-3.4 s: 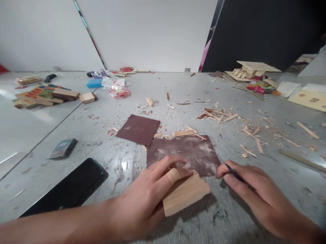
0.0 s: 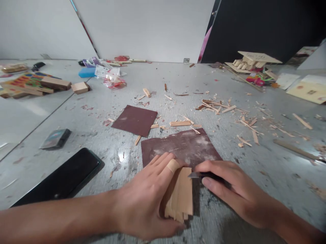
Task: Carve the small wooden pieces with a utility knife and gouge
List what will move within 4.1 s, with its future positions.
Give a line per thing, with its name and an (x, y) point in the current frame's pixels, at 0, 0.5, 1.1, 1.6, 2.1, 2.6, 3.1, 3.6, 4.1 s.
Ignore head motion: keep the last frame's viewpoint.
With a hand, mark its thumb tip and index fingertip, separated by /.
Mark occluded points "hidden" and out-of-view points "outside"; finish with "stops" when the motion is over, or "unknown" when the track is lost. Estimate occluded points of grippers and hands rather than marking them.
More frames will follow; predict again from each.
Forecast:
layered light wooden block: (178, 194) (179, 203) (178, 206) (177, 208) (177, 203) (177, 185) (170, 192) (163, 207) (149, 215)
blue-handled utility knife: (210, 177) (211, 182) (212, 186) (212, 187) (203, 203) (230, 173) (207, 181) (191, 192) (185, 194)
left hand: (183, 226)/(189, 172) outside/(196, 180) outside/(200, 175) outside/(201, 182) outside/(192, 172) (189, 243)/(192, 159) (182, 171)/(185, 179) (181, 166)/(163, 187) (172, 163)/(149, 188)
right hand: (203, 178)/(193, 177) (205, 181)/(195, 182) (210, 186)/(197, 180) (205, 187)/(197, 185) (203, 208)/(194, 206) (222, 173)/(208, 170) (201, 182)/(193, 186) (191, 194)/(182, 197) (176, 195)/(171, 196)

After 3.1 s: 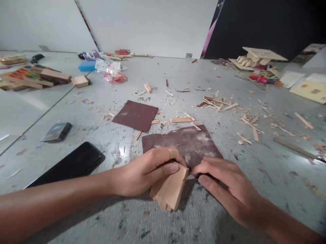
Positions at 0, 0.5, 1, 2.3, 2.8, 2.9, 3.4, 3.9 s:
layered light wooden block: (170, 186) (162, 200) (149, 206) (150, 204) (148, 200) (148, 201) (149, 192) (152, 198)
blue-handled utility knife: (206, 176) (190, 187) (184, 188) (180, 188) (176, 189) (176, 190) (175, 206) (178, 188)
left hand: (182, 166)/(185, 173) (181, 162)/(163, 181) (172, 158)/(149, 182) (170, 153)/(148, 182) (169, 151)/(150, 180) (168, 151)/(149, 180) (167, 145)/(146, 171) (169, 151)/(150, 178)
right hand: (201, 177)/(192, 181) (190, 189)/(181, 191) (175, 188)/(170, 190) (178, 187)/(165, 187) (173, 189)/(162, 185) (172, 191)/(161, 186) (177, 208)/(164, 202) (174, 188)/(165, 184)

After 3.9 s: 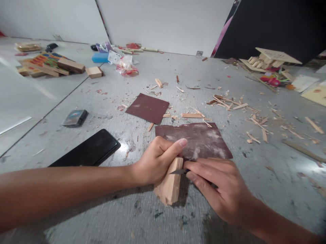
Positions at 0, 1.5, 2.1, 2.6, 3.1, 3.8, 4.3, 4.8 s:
layered light wooden block: (170, 181) (168, 184) (171, 194) (171, 201) (170, 200) (170, 199) (168, 186) (168, 183)
blue-handled utility knife: (194, 174) (188, 189) (206, 170) (200, 174) (197, 176) (199, 176) (192, 180) (193, 184)
left hand: (186, 140)/(167, 164) (184, 126)/(170, 162) (188, 142)/(168, 172) (190, 149)/(168, 178) (189, 148)/(170, 179) (192, 145)/(169, 175) (189, 137)/(169, 168) (186, 129)/(170, 165)
right hand: (190, 174)/(180, 171) (184, 197)/(177, 198) (202, 170)/(188, 169) (195, 174)/(184, 177) (195, 176)/(184, 175) (195, 177)/(183, 173) (190, 180)/(180, 178) (189, 185)/(181, 185)

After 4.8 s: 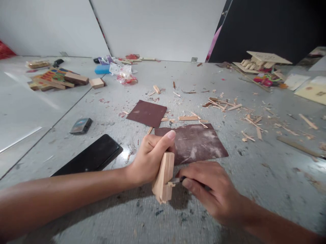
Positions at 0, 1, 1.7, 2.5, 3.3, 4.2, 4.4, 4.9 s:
layered light wooden block: (164, 178) (160, 161) (166, 177) (167, 167) (162, 168) (167, 155) (172, 154) (175, 152)
blue-handled utility knife: (188, 180) (187, 194) (185, 180) (192, 173) (182, 179) (205, 149) (206, 146) (206, 150)
left hand: (178, 130)/(166, 163) (168, 107)/(160, 146) (182, 128)/(169, 164) (178, 121)/(167, 155) (175, 116)/(164, 149) (168, 147)/(178, 140) (169, 150)/(181, 139) (175, 151)/(184, 139)
right hand: (184, 181)/(177, 182) (188, 198)/(177, 194) (182, 182)/(174, 181) (188, 175)/(179, 172) (180, 187)/(170, 184) (202, 151)/(192, 144) (204, 149)/(194, 139) (206, 153)/(196, 144)

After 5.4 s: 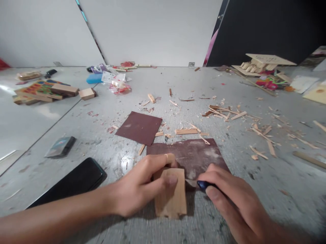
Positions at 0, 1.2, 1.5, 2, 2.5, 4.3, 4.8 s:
layered light wooden block: (171, 193) (179, 201) (171, 209) (162, 219) (159, 212) (156, 220) (154, 209)
blue-handled utility knife: (207, 186) (204, 206) (196, 216) (185, 217) (183, 218) hidden (186, 201)
left hand: (179, 175)/(174, 184) (175, 185)/(179, 188) (169, 191)/(169, 187) (173, 166)/(172, 193) (170, 158)/(170, 181) (168, 159)/(163, 187) (165, 156)/(162, 180)
right hand: (209, 188)/(196, 185) (206, 208)/(189, 206) (195, 221)/(175, 210) (180, 224)/(169, 221) (190, 222)/(173, 215) unknown

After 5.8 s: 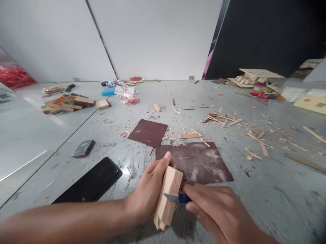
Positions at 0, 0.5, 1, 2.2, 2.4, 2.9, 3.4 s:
layered light wooden block: (168, 198) (167, 197) (160, 196) (162, 193) (165, 202) (163, 189) (164, 189)
blue-handled utility knife: (189, 199) (188, 196) (212, 154) (191, 166) (218, 153) (204, 166) (187, 187)
left hand: (174, 153)/(173, 174) (173, 151)/(169, 174) (174, 154)/(171, 179) (172, 154)/(170, 177) (173, 153)/(170, 177) (166, 148)/(168, 169) (168, 149)/(168, 169)
right hand: (191, 205)/(175, 193) (190, 199)/(176, 188) (213, 156)/(202, 146) (203, 165)/(189, 155) (213, 151)/(205, 144) (205, 176)/(192, 168) (196, 190)/(182, 188)

